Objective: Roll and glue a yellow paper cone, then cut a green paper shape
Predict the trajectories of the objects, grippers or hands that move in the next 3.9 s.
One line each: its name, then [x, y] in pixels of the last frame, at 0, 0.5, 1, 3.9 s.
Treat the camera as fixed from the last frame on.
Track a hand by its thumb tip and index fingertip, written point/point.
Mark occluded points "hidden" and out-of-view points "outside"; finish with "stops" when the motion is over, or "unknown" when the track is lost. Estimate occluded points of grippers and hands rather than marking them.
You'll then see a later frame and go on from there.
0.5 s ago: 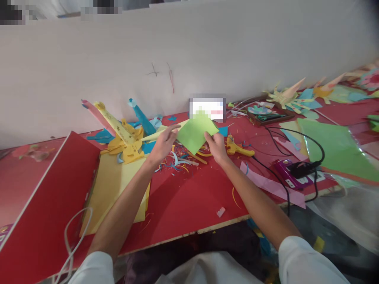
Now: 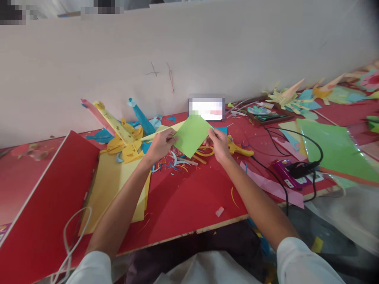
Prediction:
green paper sheet: [192, 135] [191, 133] [198, 129] [173, 104]
yellow-handled scissors: [201, 153] [201, 153] [201, 153] [198, 143]
left hand: [178, 139]/[175, 139] [175, 136]/[172, 138] [190, 140]/[184, 145] [180, 129]/[174, 138]
right hand: [208, 128]/[208, 139] [209, 129]/[207, 139] [204, 130]/[202, 141] [195, 146]/[194, 154]

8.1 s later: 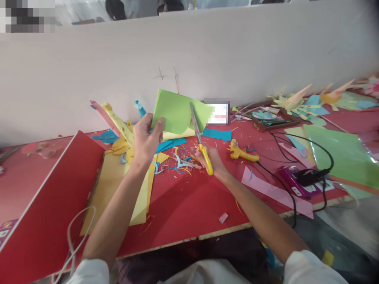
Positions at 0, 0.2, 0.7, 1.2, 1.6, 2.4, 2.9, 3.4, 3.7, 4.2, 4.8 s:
green paper sheet: [178, 112] [176, 116] [173, 116] [175, 121] [178, 121] [178, 122] [174, 124] [172, 124] [173, 127] [172, 130] [172, 133]
left hand: [166, 119]/[158, 129] [167, 122]/[159, 131] [162, 119]/[157, 124] [166, 121]/[160, 126] [169, 123]/[163, 129] [168, 123]/[162, 130] [166, 122]/[161, 126] [161, 118]/[158, 121] [163, 120]/[160, 124] [163, 122]/[160, 125] [164, 125]/[162, 127]

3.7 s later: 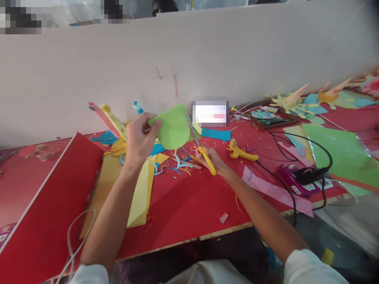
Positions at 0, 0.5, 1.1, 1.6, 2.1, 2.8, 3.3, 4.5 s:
green paper sheet: [172, 128] [171, 131] [171, 134] [173, 118] [170, 115] [178, 122] [176, 121] [177, 117]
left hand: [162, 121]/[159, 125] [162, 123]/[159, 126] [163, 126]/[161, 128] [168, 125]/[160, 124] [180, 128]/[176, 133] [191, 136]/[184, 135] [190, 135]/[184, 137] [182, 133]/[176, 143]
right hand: [191, 155]/[199, 157] [192, 155]/[199, 158] [190, 156]/[201, 158] [197, 150]/[199, 158] [197, 153]/[189, 161] [198, 152]/[188, 157] [199, 152]/[196, 160] [197, 151]/[194, 156]

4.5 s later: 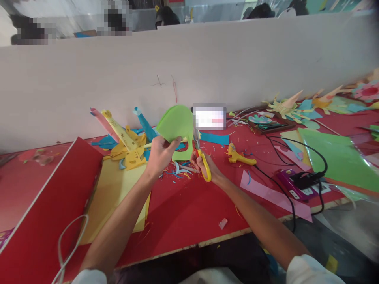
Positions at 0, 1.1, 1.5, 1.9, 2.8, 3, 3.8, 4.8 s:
green paper sheet: [176, 123] [175, 122] [177, 125] [174, 123] [177, 128] [176, 127] [170, 126] [165, 128]
left hand: [181, 139]/[175, 148] [174, 135]/[169, 143] [176, 138]/[166, 146] [172, 133]/[163, 142] [172, 135]/[163, 142] [170, 131]/[162, 139] [163, 127]/[156, 135] [155, 128]/[149, 133]

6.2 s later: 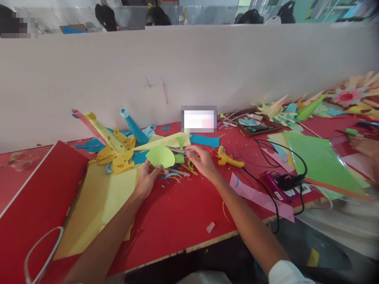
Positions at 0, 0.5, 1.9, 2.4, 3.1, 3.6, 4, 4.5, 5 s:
green paper sheet: [161, 157] [168, 163] [168, 167] [166, 172] [151, 156] [148, 155] [158, 132] [158, 129] [164, 133]
yellow-handled scissors: [187, 157] [191, 157] [191, 157] [191, 157] [190, 157] [191, 149] [191, 152] [192, 156] [192, 157]
left hand: [164, 164]/[160, 158] [172, 173]/[166, 178] [163, 171]/[162, 168] [171, 178]/[170, 177] [156, 163]/[156, 171] [155, 162]/[156, 169] [160, 142]/[155, 151] [162, 138]/[158, 145] [172, 143]/[168, 146]
right hand: [186, 153]/[184, 151] [174, 162]/[181, 168] [176, 166]/[178, 171] [176, 173]/[170, 170] [196, 159]/[198, 155] [198, 153]/[200, 147] unknown

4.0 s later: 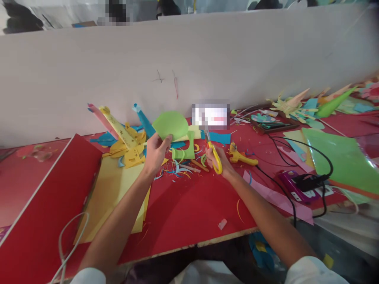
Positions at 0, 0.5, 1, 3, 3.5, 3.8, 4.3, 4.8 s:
green paper sheet: [171, 125] [172, 122] [177, 126] [176, 127] [179, 129] [178, 127] [166, 117] [177, 127]
yellow-handled scissors: [202, 147] [205, 151] [205, 152] [205, 152] [208, 151] [210, 149] [202, 151] [202, 152]
left hand: [173, 136]/[167, 145] [176, 132]/[171, 139] [185, 137]/[180, 140] [179, 139]/[172, 147] [180, 141]/[172, 146] [179, 137]/[174, 134] [173, 130]/[165, 131] [181, 137]/[178, 133]

